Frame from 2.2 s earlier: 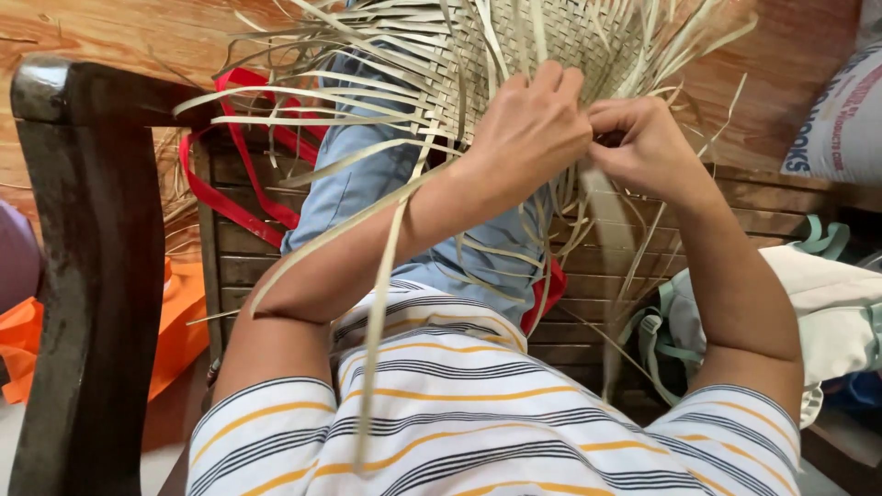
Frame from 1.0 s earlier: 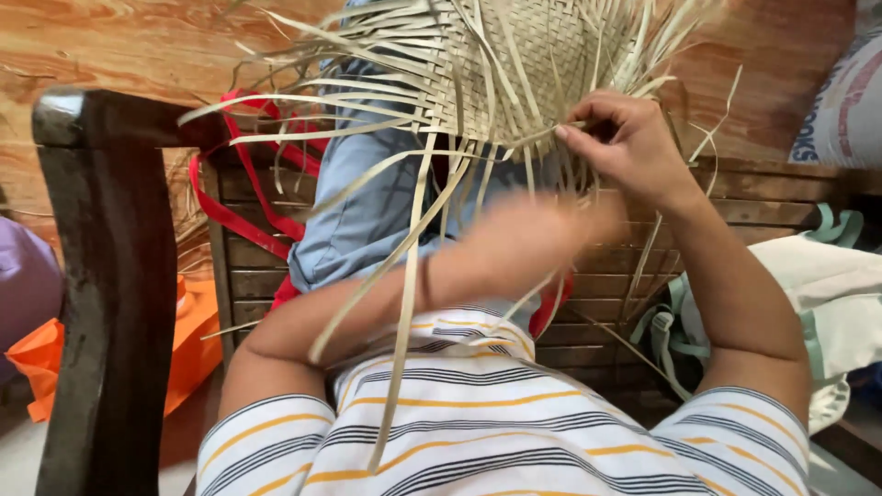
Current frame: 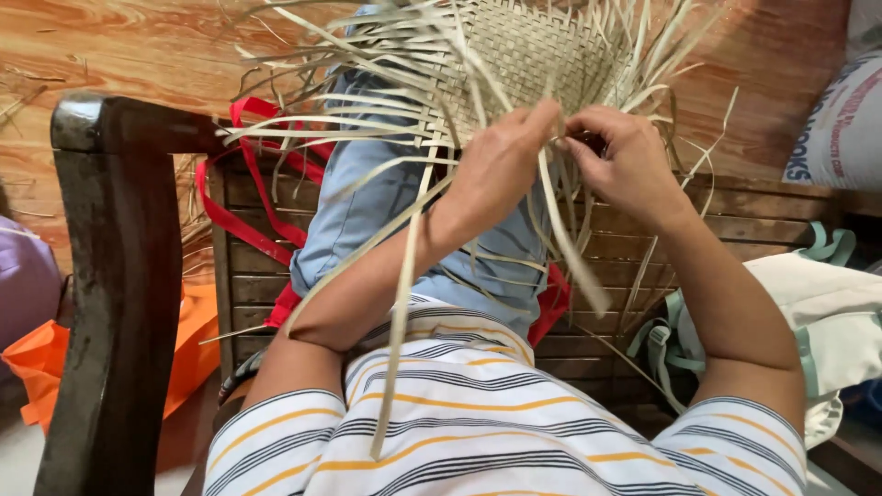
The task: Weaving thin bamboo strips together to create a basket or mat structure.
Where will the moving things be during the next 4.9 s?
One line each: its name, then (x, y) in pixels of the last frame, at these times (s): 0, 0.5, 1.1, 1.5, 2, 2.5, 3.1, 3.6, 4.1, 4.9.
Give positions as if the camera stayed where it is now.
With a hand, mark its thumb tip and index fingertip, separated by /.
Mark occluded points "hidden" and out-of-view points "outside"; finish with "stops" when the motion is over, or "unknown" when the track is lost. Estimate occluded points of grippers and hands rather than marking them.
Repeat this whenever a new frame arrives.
left hand: (540, 124)/(548, 128) (542, 133)/(541, 134) (546, 137)/(538, 78) (568, 172)/(580, 158) (556, 363)/(576, 404) (544, 168)/(555, 147) (535, 132)/(540, 106) (548, 168)/(571, 137) (530, 183)/(542, 166) (533, 116)/(552, 63)
right hand: (567, 147)/(558, 138) (572, 150)/(568, 127) (567, 148)/(562, 143) (557, 149)/(564, 159) (554, 148)/(558, 151) (558, 137)/(555, 117) (557, 154)/(538, 143) (548, 147)/(557, 155) (542, 151)/(549, 155) (547, 158)/(537, 156)

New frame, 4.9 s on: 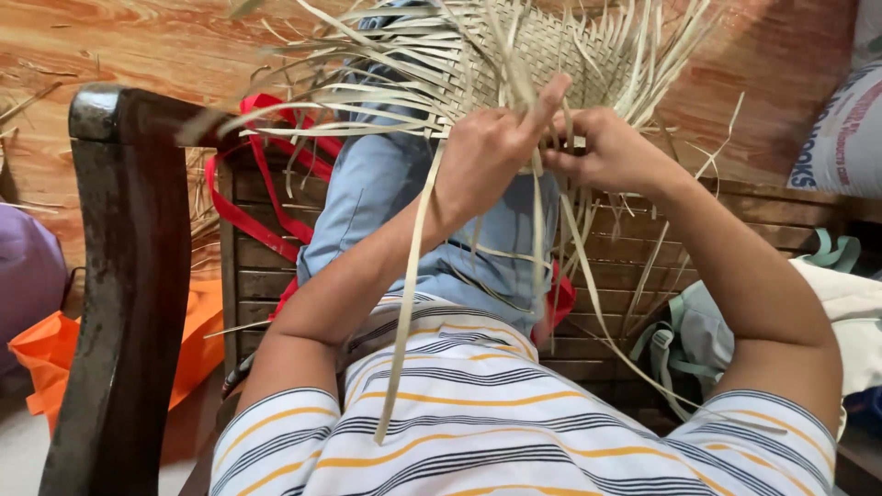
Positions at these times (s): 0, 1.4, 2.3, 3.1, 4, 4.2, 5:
partly woven bamboo strip mat: (535, 72) (544, 80) (556, 78) (536, 78) (523, 66) (536, 69) (511, 72)
left hand: (538, 120)/(556, 68) (538, 167)/(574, 145) (514, 43)/outside unknown
right hand: (551, 161)/(541, 159) (547, 167)/(547, 162) (539, 180)/(530, 173) (532, 170)/(540, 168) (515, 117)/(509, 124) (513, 147)/(490, 109) (570, 157)/(573, 132)

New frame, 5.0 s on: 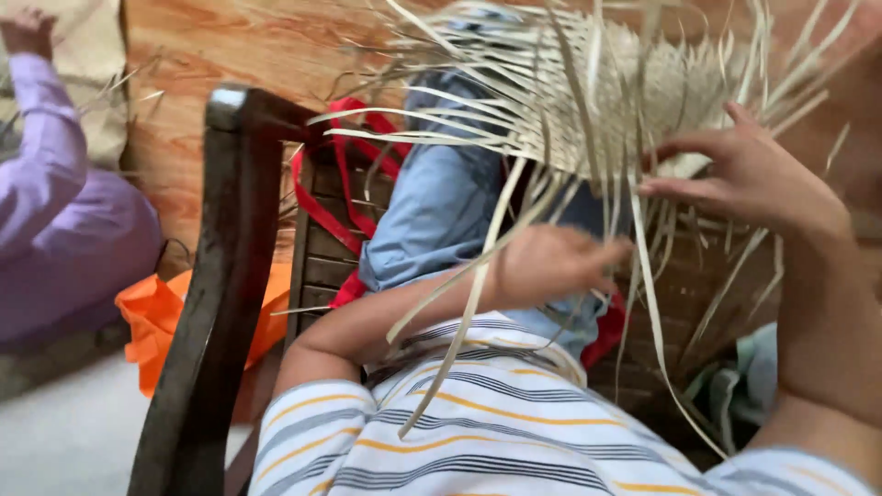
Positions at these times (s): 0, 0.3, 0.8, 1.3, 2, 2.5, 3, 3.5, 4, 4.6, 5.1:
partly woven bamboo strip mat: (606, 103) (656, 105) (634, 94) (643, 94) (643, 87) (645, 95) (635, 95) (633, 111) (623, 109) (629, 106) (632, 104)
left hand: (601, 272)/(619, 244) (625, 189)/(649, 172) (638, 160)/(620, 163) (622, 169)/(630, 169) (630, 161)/(616, 161) (614, 149)/(605, 161) (643, 152)/(640, 147) (651, 201)/(644, 189) (650, 318)/(639, 331) (622, 182)/(633, 164) (615, 186)/(625, 174)
right hand: (655, 192)/(661, 168) (637, 159)/(686, 171) (584, 196)/(585, 193) (673, 174)/(677, 167) (663, 176)/(675, 184) (664, 194)/(694, 137) (640, 183)/(637, 182) (637, 187)/(633, 188) (635, 184)/(635, 179) (646, 181)/(632, 183) (643, 180)/(633, 186)

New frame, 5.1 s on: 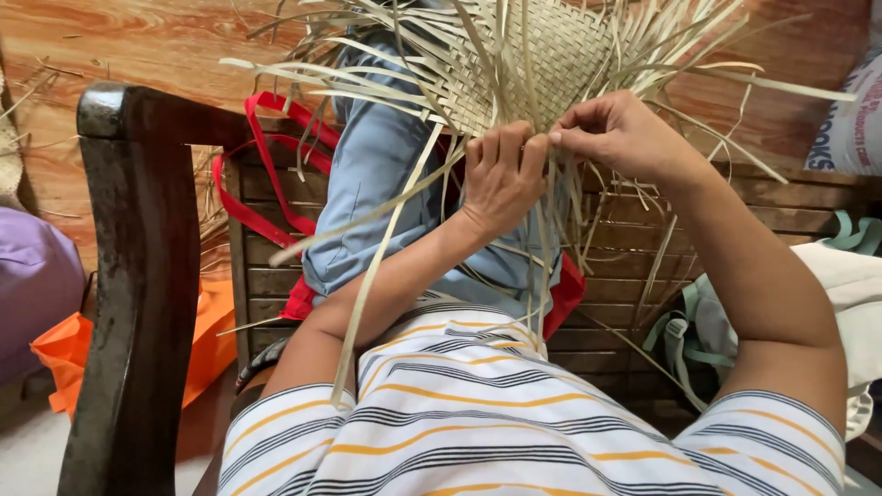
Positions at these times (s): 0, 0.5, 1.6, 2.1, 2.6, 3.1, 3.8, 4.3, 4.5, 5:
left hand: (534, 150)/(540, 136) (535, 131)/(541, 127) (555, 80)/(533, 73) (558, 155)/(574, 110) (558, 320)/(609, 333) (536, 201)/(504, 183) (546, 161)/(565, 140) (550, 157)/(560, 140) (547, 156)/(555, 139) (545, 131)/(546, 118)
right hand: (559, 140)/(551, 148) (564, 133)/(561, 138) (548, 139)/(547, 131) (571, 127)/(564, 127) (573, 134)/(570, 125) (576, 134)/(575, 129) (574, 143)/(553, 112) (572, 140)/(546, 123) (570, 142)/(549, 118) (550, 141)/(541, 138)

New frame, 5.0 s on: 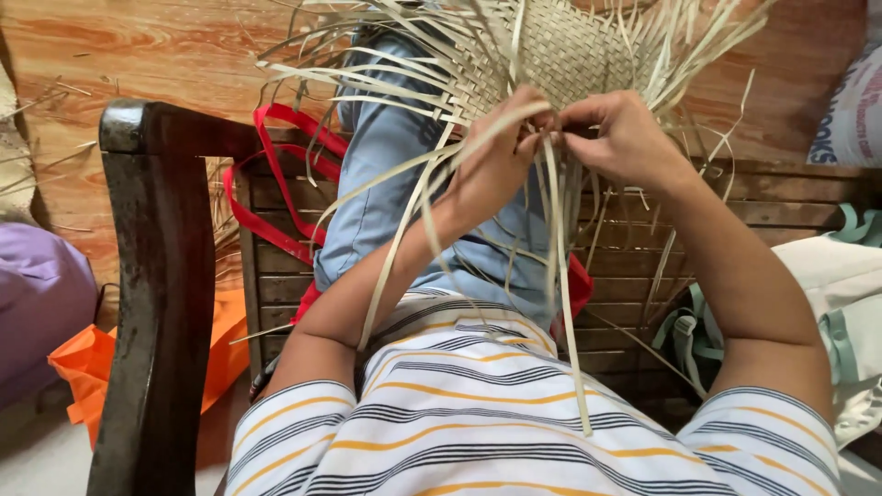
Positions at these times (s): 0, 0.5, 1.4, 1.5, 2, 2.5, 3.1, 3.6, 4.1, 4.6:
partly woven bamboo strip mat: (549, 66) (548, 72) (547, 63) (543, 64) (545, 68) (544, 54) (509, 64) (501, 73) (500, 72) (470, 58)
left hand: (547, 133)/(548, 120) (553, 182)/(570, 159) (535, 159)/(558, 142) (536, 166)/(551, 143) (533, 149)/(534, 149) (517, 217)/(539, 191) (303, 105)/(272, 6) (502, 70)/(505, 92) (484, 147)/(483, 145) (480, 169)/(481, 161)
right hand: (552, 143)/(542, 140) (550, 150)/(544, 148) (560, 141)/(550, 131) (557, 146)/(545, 129) (553, 154)/(540, 137) (545, 144)/(543, 134) (521, 174)/(512, 171) (498, 174)/(499, 165) (515, 144)/(513, 139) (488, 136)/(487, 134)

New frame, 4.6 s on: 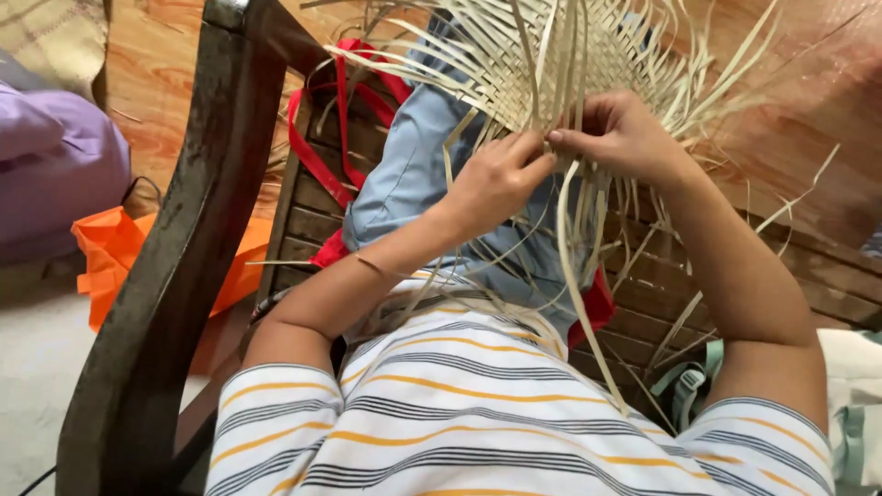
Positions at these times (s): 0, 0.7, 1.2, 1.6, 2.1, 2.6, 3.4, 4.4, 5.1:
partly woven bamboo strip mat: (565, 62) (585, 65) (570, 66) (582, 65) (604, 68) (610, 79) (614, 85) (623, 94) (612, 87)
left hand: (543, 168)/(546, 161) (565, 110)/(548, 107) (520, 160)/(529, 151) (538, 246)/(541, 235) (555, 143)/(548, 133) (567, 154)/(587, 155) (603, 160)/(618, 153) (587, 126)/(589, 135) (609, 155)/(605, 143)
right hand: (556, 142)/(555, 140) (562, 161)/(559, 137) (565, 142)/(565, 144) (567, 144)/(569, 144) (577, 152)/(579, 149) (588, 150)/(596, 141) (609, 159)/(632, 147) (830, 144)/(837, 118) (609, 174)/(604, 165)

